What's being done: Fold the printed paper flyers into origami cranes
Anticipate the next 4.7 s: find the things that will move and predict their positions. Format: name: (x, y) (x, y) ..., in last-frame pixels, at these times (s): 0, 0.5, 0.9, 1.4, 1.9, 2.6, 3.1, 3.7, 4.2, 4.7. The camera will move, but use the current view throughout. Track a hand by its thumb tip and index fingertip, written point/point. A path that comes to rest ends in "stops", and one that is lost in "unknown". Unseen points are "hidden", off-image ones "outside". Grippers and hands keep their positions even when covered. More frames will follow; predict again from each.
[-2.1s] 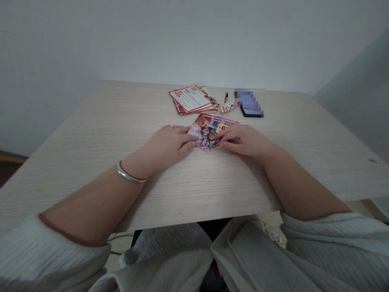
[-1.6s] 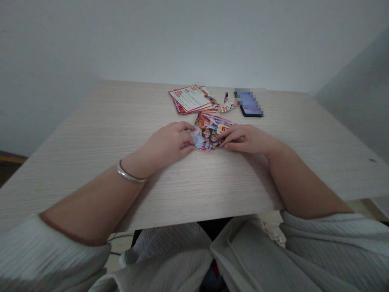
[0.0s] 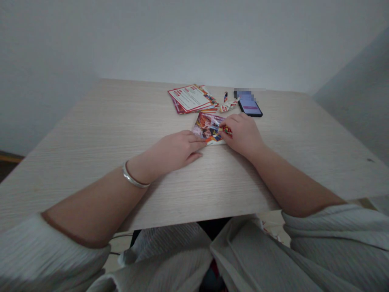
left hand: (202, 154)/(208, 145) (202, 159)/(208, 146) (201, 161)/(205, 146) (202, 162)/(203, 146) (203, 160)/(207, 142) (199, 157)/(197, 145) (196, 146)/(197, 137) (196, 145)/(197, 149) unknown
right hand: (219, 131)/(219, 130) (213, 135)/(219, 141) (213, 136)/(219, 140) (215, 135)/(220, 138) (213, 136)/(217, 137) (213, 136)/(217, 139) (213, 137)/(217, 139) (212, 145)/(213, 147) (212, 138)/(211, 140) (210, 137)/(211, 139)

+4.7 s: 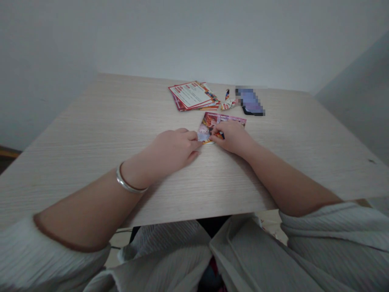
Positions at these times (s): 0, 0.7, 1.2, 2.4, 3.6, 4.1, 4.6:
right hand: (211, 136)/(211, 137) (213, 136)/(213, 137) (210, 136)/(211, 137) (227, 131)/(224, 131) (216, 138)/(207, 141) (223, 143)/(217, 146) unknown

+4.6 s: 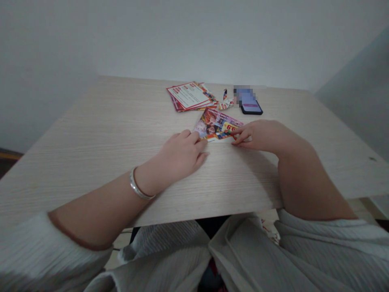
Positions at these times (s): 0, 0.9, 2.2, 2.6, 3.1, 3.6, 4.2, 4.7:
colorful printed paper flyer: (216, 127) (218, 128) (209, 130) (209, 131) (204, 128) (208, 129) (214, 129) (208, 130)
left hand: (206, 154)/(202, 148) (193, 144)/(189, 143) (198, 139)/(195, 144) (194, 139)/(194, 144) (199, 141)/(197, 144) (187, 138)/(186, 141) (176, 134)/(175, 137) (192, 141)/(199, 140)

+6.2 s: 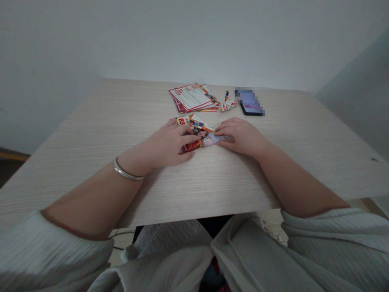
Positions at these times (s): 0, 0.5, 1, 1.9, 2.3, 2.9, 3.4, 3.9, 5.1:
colorful printed paper flyer: (198, 133) (195, 132) (194, 138) (191, 137) (191, 136) (191, 129) (194, 132) (190, 127) (189, 128)
left hand: (195, 151)/(201, 144) (198, 143)/(191, 143) (188, 135)/(187, 137) (185, 134)/(182, 135) (183, 134)/(182, 134) (193, 142)/(196, 143) (196, 145)/(198, 142) (197, 145)/(197, 143) (203, 154)/(208, 139)
right hand: (218, 141)/(213, 139) (218, 144)/(210, 146) (216, 144)/(207, 141) (207, 144)/(200, 143) (206, 143)/(200, 143) (209, 141)/(202, 141) (211, 135)/(213, 141) (211, 137)/(215, 142) (211, 136)/(220, 140)

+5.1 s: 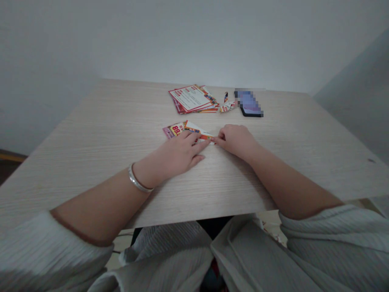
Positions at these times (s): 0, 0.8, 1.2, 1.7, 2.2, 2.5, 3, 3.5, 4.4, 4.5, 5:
colorful printed paper flyer: (190, 130) (196, 130) (195, 130) (187, 127) (187, 127) (186, 127) (187, 127) (185, 127) stops
right hand: (212, 138)/(221, 142) (216, 138)/(226, 143) (220, 138)/(224, 141) (215, 140)/(211, 140) (219, 141)/(216, 142) (218, 141)/(215, 142) (218, 138)/(214, 140) (216, 139)/(214, 140) (218, 139)/(213, 140) (218, 139)/(214, 141) (224, 136)/(216, 137)

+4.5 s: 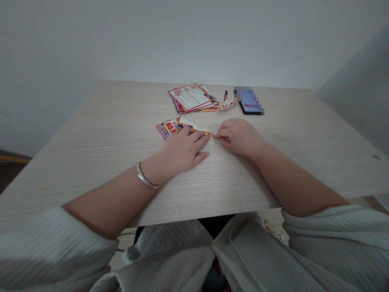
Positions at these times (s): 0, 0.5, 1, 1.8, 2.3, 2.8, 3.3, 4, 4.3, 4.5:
colorful printed paper flyer: (184, 127) (184, 126) (192, 124) stops
left hand: (208, 154)/(208, 139) (208, 154)/(209, 137) (206, 154)/(209, 137) (205, 153)/(203, 140) (197, 149)/(187, 141) (189, 139)/(182, 131) (194, 139)/(200, 136) (199, 139)/(195, 140) stops
right hand: (220, 138)/(215, 139) (225, 134)/(217, 135) (218, 140)/(215, 142) (219, 140)/(216, 143) (220, 140)/(216, 142) (219, 140)/(216, 142) (215, 139)/(210, 138) (211, 137)/(211, 140) (212, 138)/(208, 138) (209, 140)/(206, 141)

